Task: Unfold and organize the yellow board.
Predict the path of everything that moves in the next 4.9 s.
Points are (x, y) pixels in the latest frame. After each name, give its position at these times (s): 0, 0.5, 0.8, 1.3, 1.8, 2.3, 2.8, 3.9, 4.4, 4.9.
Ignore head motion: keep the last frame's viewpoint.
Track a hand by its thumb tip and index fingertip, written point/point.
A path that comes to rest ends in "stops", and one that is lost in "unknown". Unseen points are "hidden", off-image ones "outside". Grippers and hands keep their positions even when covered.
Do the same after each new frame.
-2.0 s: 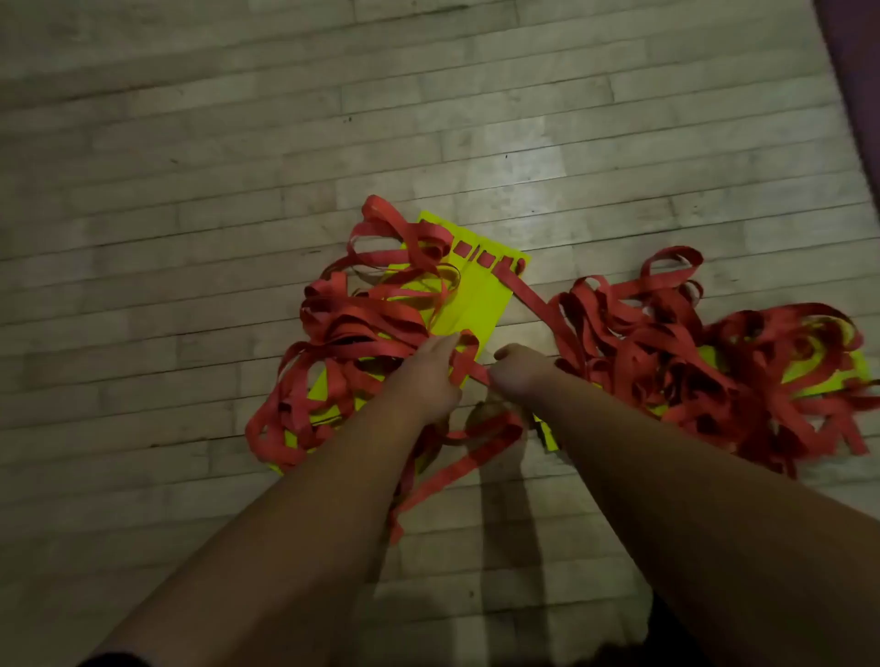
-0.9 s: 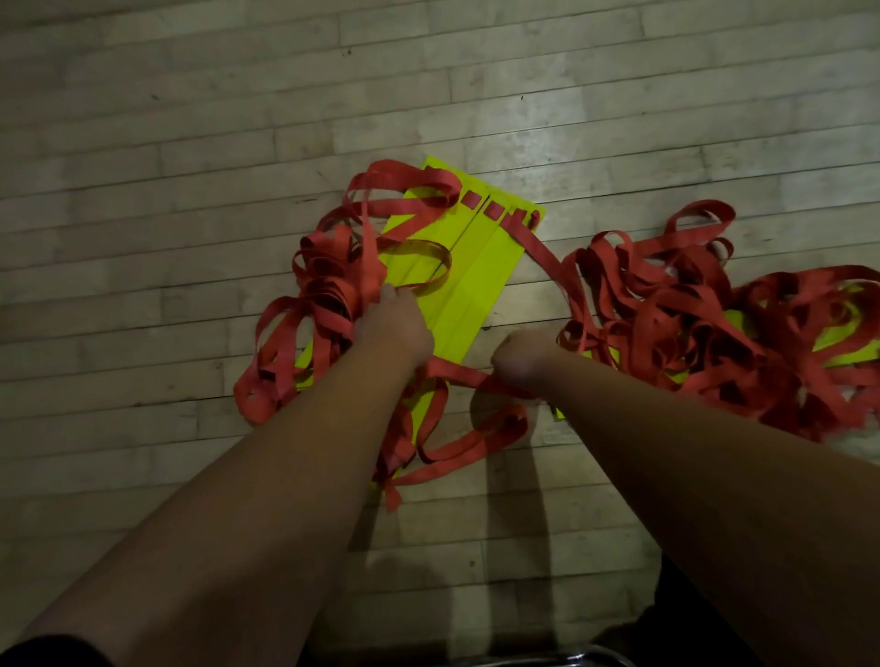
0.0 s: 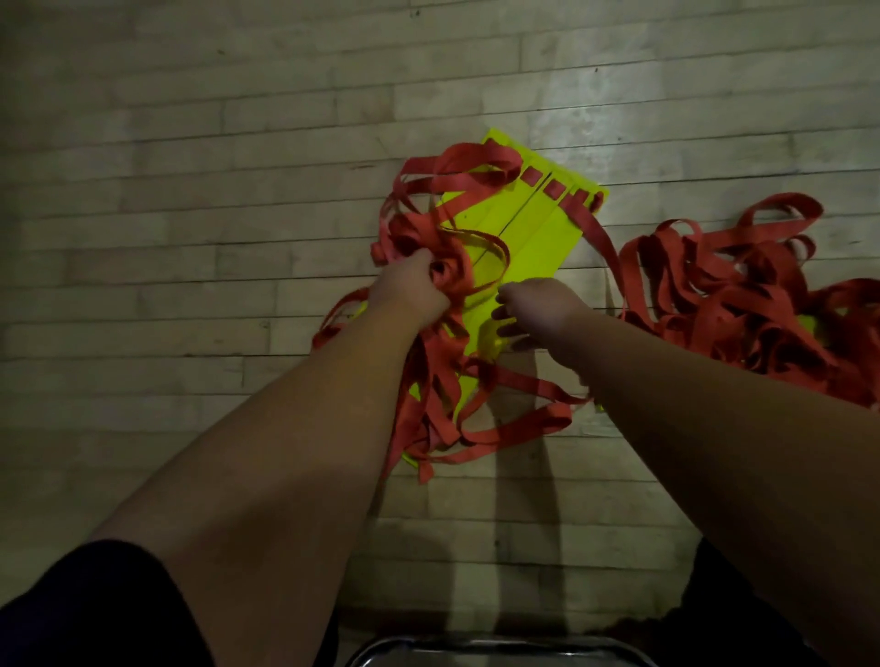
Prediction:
yellow slatted board: (476, 268) (476, 268) (445, 286) (449, 285) (449, 285) (449, 285) (456, 289) (480, 300) (476, 294) (500, 120)
tangled red strap bundle: (437, 303) (519, 349) (510, 371) (554, 403) (527, 408) (536, 424) (535, 436) stops
left hand: (441, 299)/(434, 273) (533, 304)/(542, 298) (422, 298)/(390, 280) (540, 386)/(527, 379) (459, 333)/(445, 333) (503, 396)/(489, 399) (439, 296)/(386, 267) (491, 309)/(480, 300) (490, 302)/(478, 311) (523, 140)/(490, 141)
right hand: (500, 288)/(497, 307) (561, 287)/(561, 294) (574, 326)/(623, 304) (519, 303)/(510, 274) (559, 325)/(588, 308) (526, 306)/(526, 323) (523, 317)/(522, 320) (486, 329)/(480, 325) (490, 314)/(482, 313) (511, 166)/(495, 152)

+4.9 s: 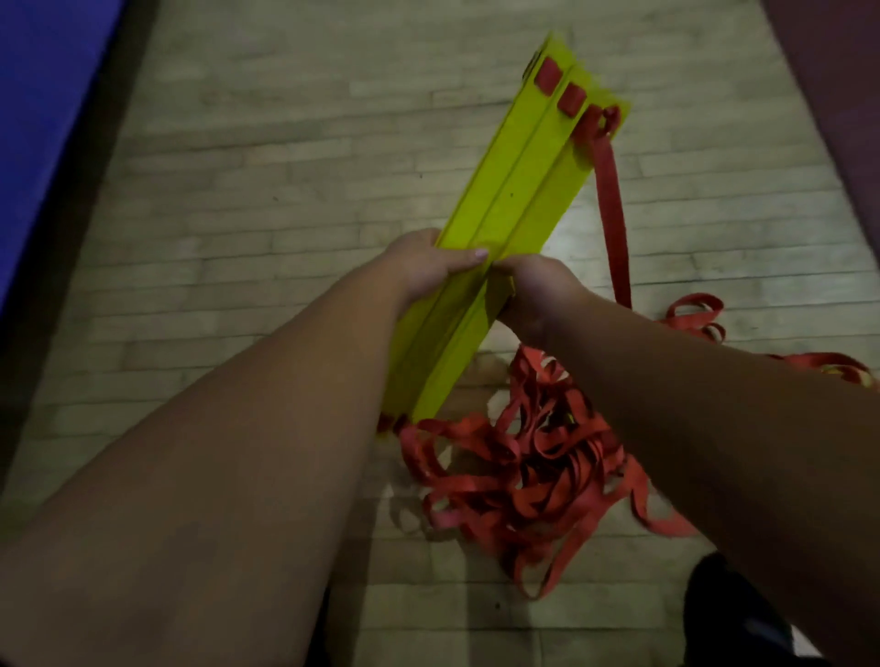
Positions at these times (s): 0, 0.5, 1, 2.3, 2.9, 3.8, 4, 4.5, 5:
yellow slatted board: (481, 248) (474, 61) (545, 312) (570, 244) (552, 230) (548, 223) (541, 222) (607, 264) (647, 248)
left hand: (496, 259)/(476, 258) outside/(446, 59) outside/(469, 142) outside/(525, 12) outside/(477, 7) outside/(506, 42) outside/(502, 61) outside/(554, 49) outside/(589, 26)
right hand: (490, 274)/(479, 265) (526, 12)/(513, 5) (626, 77)/(613, 81) (552, 42)/(561, 80) (597, 73)/(589, 120) outside/(573, 107) (608, 5)/(615, 44) (485, 228)/(457, 164) (593, 145)/(531, 127)

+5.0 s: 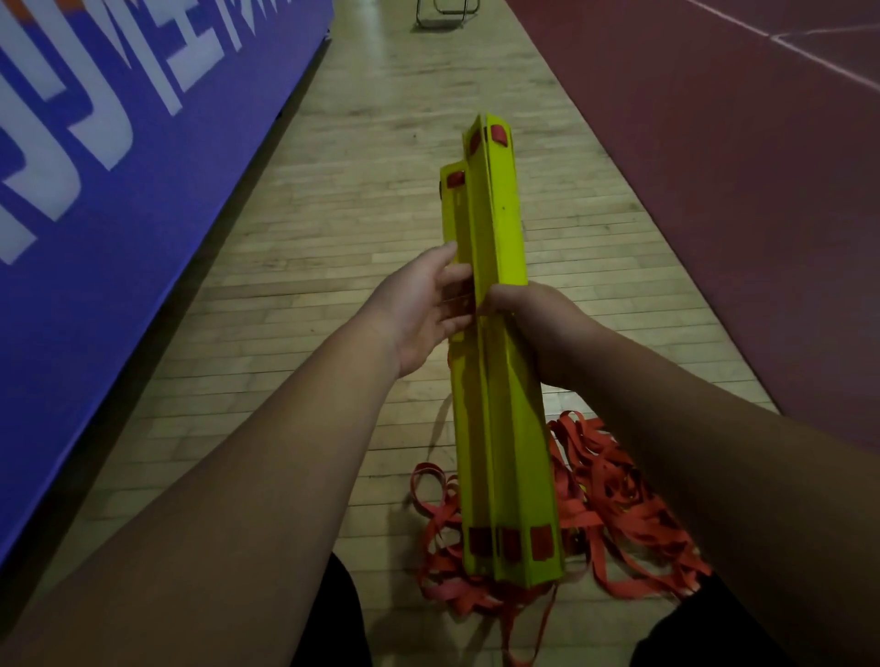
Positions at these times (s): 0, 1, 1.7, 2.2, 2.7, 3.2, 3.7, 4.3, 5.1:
yellow slatted board: (498, 347) (480, 343) (476, 342) (475, 341) (473, 340) (479, 344) (480, 347) (480, 353) (487, 349)
left hand: (453, 250)/(482, 275) (456, 261)/(445, 280) (424, 253)/(445, 265) (457, 252)/(465, 266) (451, 254)/(447, 267) (436, 240)/(443, 252) (423, 256)/(435, 267) (437, 293)/(413, 284) (442, 259)/(445, 272)
right hand: (480, 314)/(464, 306) (496, 290)/(458, 286) (507, 281)/(484, 282) (501, 280)/(469, 277) (509, 280)/(481, 283) (513, 283)/(503, 292) (503, 283)/(496, 300) (491, 298)/(477, 316) (503, 295)/(491, 304)

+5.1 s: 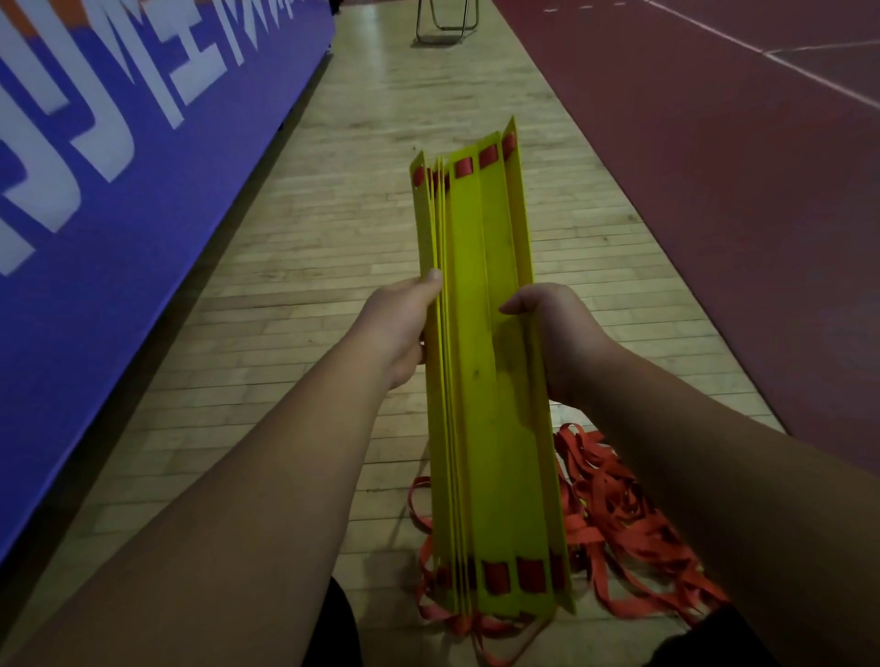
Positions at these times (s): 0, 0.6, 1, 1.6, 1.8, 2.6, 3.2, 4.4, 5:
left hand: (440, 274)/(443, 286) (417, 283)/(418, 257) (409, 291)/(407, 278) (455, 249)/(440, 282) (446, 267)/(430, 293) (459, 274)/(431, 294) (453, 285)/(409, 286) (426, 279)/(440, 272) (445, 276)/(458, 276)
right hand: (502, 311)/(490, 319) (495, 300)/(486, 321) (489, 302)/(491, 310) (478, 311)/(468, 320) (475, 318)/(475, 325) (476, 327)/(478, 324) (484, 321)/(495, 314) (499, 314)/(496, 322) (498, 306)/(480, 321)

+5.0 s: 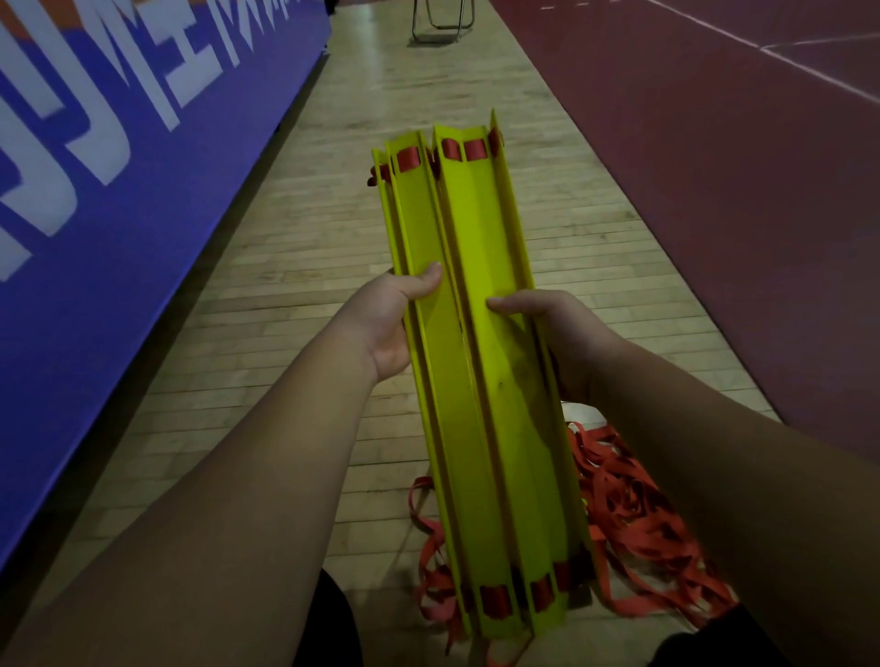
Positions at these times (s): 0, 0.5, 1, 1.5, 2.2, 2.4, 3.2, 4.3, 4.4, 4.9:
left hand: (442, 276)/(454, 275) (435, 262)/(458, 267) (443, 246)/(444, 266) (447, 268)/(431, 273) (390, 208)/(416, 243) (382, 202)/(407, 239) (425, 242)/(433, 252) (411, 257)/(435, 263) (412, 259)/(434, 264) (387, 243)/(430, 251)

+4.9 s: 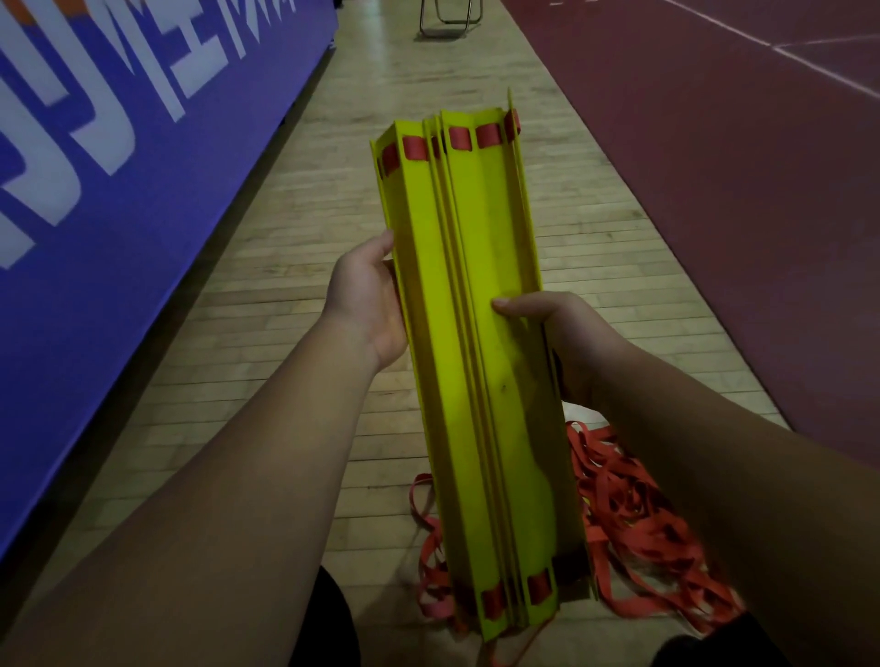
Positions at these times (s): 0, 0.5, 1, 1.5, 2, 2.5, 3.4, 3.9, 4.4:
yellow slatted board: (480, 358) (476, 370) (495, 383) (459, 356) (471, 359) (490, 359) (477, 358) (473, 361) (472, 367)
left hand: (394, 236)/(437, 244) (413, 250)/(413, 248) (430, 256)/(434, 253) (400, 244)/(421, 248) (419, 238)/(420, 248) (441, 257)/(453, 254) (436, 266)/(444, 260) (439, 269)/(436, 273) (439, 269)/(443, 276)
right hand: (494, 308)/(484, 320) (494, 315)/(482, 328) (502, 324)/(480, 334) (453, 309)/(445, 318) (460, 309)/(452, 320) (471, 306)/(462, 320) (469, 307)/(460, 315) (468, 312)/(470, 316) (458, 331)/(464, 322)

